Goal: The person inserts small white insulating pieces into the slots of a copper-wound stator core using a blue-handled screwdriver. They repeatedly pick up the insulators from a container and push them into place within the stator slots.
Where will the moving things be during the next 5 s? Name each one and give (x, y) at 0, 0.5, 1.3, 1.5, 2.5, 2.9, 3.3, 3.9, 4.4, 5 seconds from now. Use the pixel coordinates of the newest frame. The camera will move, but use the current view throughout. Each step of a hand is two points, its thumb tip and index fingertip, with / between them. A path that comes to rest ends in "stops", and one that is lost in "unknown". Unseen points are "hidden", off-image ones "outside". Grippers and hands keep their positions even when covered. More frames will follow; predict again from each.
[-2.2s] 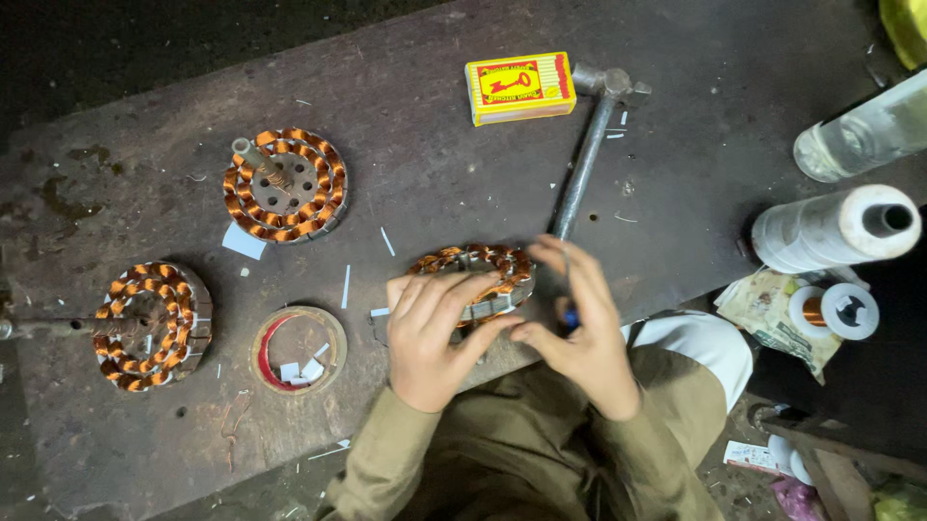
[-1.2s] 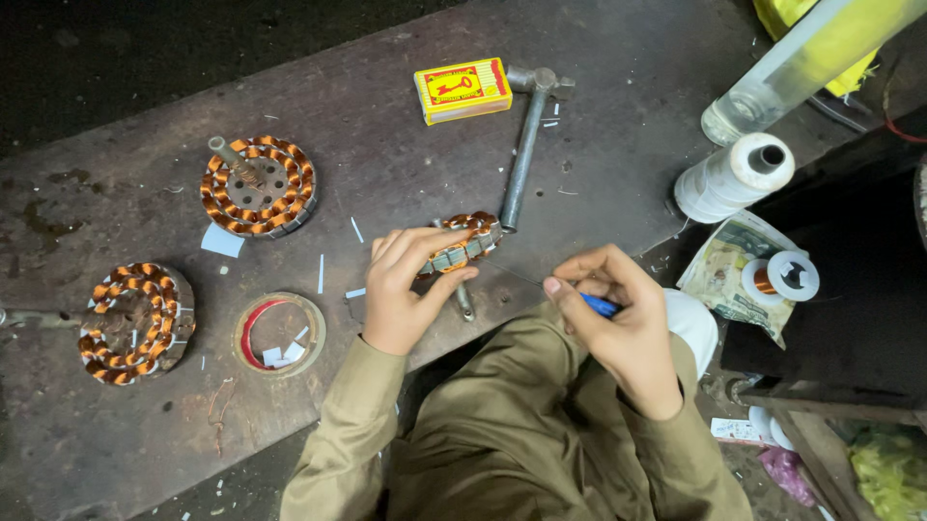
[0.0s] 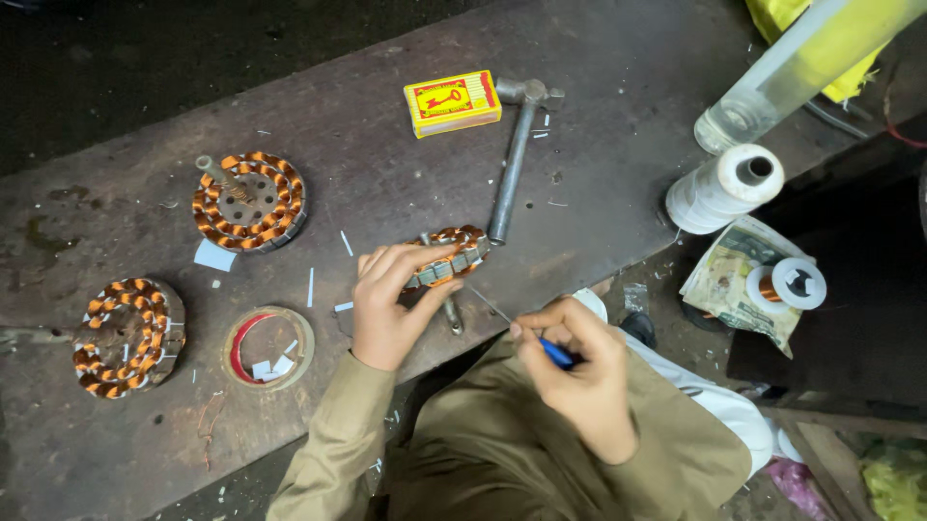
copper-wound stator with shaft: (445, 262) (445, 261) (449, 262) (448, 259) (426, 265) (421, 267) (408, 283) stops
blue-handled screwdriver: (533, 339) (523, 306) (531, 303) (493, 292) (497, 358) (474, 346) (451, 335) (419, 319) (411, 344) (411, 344)
small white insulating piece: hidden hidden hidden hidden hidden hidden hidden hidden (295, 326) (422, 400)
left hand: (460, 283)/(445, 249) (465, 281)/(445, 251) (467, 280)/(450, 248) (468, 283)/(452, 251) (439, 303)/(418, 254) (421, 305)/(396, 253) (295, 357)/(293, 343) (307, 348)/(299, 332) (299, 335)/(300, 316) (416, 392)/(434, 373)
right hand: (518, 329)/(524, 330) (517, 308)/(519, 295) (514, 301)/(513, 294) (514, 307)/(514, 300) (490, 365)/(495, 345) (414, 374)/(406, 352) (423, 344)/(413, 317) (439, 336)/(431, 313) (412, 369)/(409, 355) (456, 434)/(421, 426)

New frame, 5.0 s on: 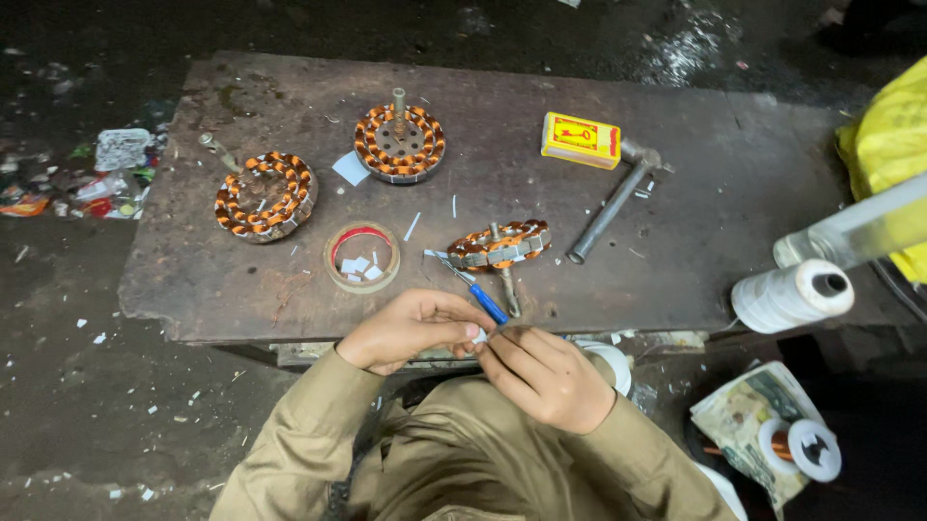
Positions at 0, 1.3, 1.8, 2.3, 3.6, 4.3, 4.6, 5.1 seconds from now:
copper-wound stator with shaft: (498, 247) (525, 240) (527, 237) (523, 237) (526, 236) (533, 240) stops
small white insulating piece: (479, 336) (533, 260) (533, 255) (532, 260) (535, 251) (542, 254) stops
left hand: (472, 332)/(488, 327) (516, 262)/(522, 229) (517, 259)/(523, 228) (517, 261)/(524, 232) (526, 254)/(532, 228) (526, 256)/(542, 231) stops
right hand: (500, 372)/(484, 345) (552, 286)/(541, 263) (533, 270)/(537, 273) (550, 276)/(542, 264) (540, 279)/(532, 261) (550, 281)/(546, 258) (538, 271)/(536, 264) (543, 277)/(541, 257)

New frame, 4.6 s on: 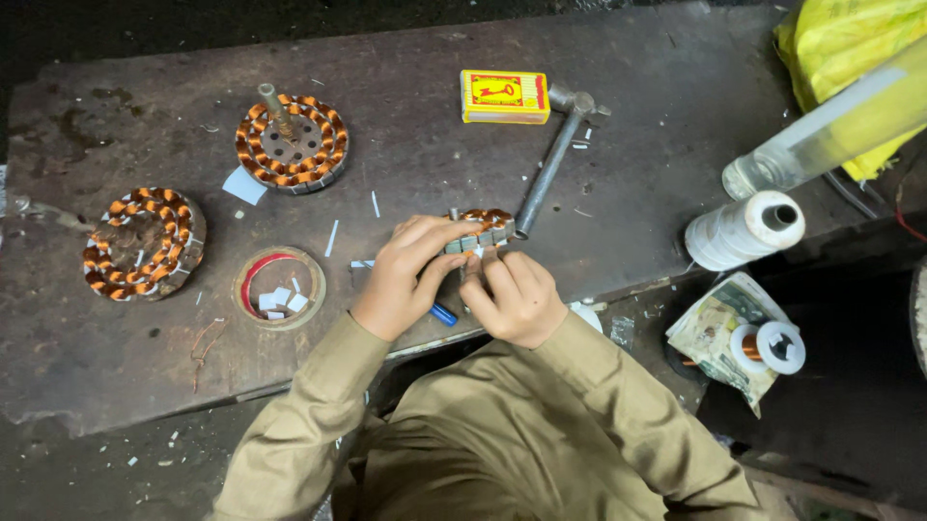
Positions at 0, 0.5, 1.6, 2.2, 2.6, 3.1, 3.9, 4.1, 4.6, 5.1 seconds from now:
copper-wound stator with shaft: (469, 234) (467, 234) (435, 239) (457, 244) (458, 225) (443, 257) (473, 267) (478, 268) (480, 261) (465, 266)
blue-handled screwdriver: (439, 311) (439, 311) (439, 311) (439, 311) (409, 325) (523, 356) (591, 278) (588, 278) (581, 261) (546, 234)
small white insulating piece: (478, 252) (481, 249) (540, 261) (540, 261) (540, 261) (540, 261) (540, 261) (540, 261) (540, 261) hidden
left hand: (461, 257)/(471, 226) (463, 259)/(470, 225) (391, 282)/(383, 265) (438, 231)/(459, 232) (461, 237)/(447, 210) (445, 267)/(423, 244) (477, 287)/(474, 262) (478, 287)/(479, 260) (496, 280)/(483, 246) (496, 281)/(473, 244)
right hand: (479, 269)/(473, 264) (485, 274)/(477, 256) (568, 253)/(575, 266) (573, 316)/(572, 337) (414, 343)/(430, 311) (532, 361)/(538, 361) (625, 266)/(618, 243) (623, 262)/(614, 244) (615, 242)/(611, 226) (525, 230)/(557, 198)

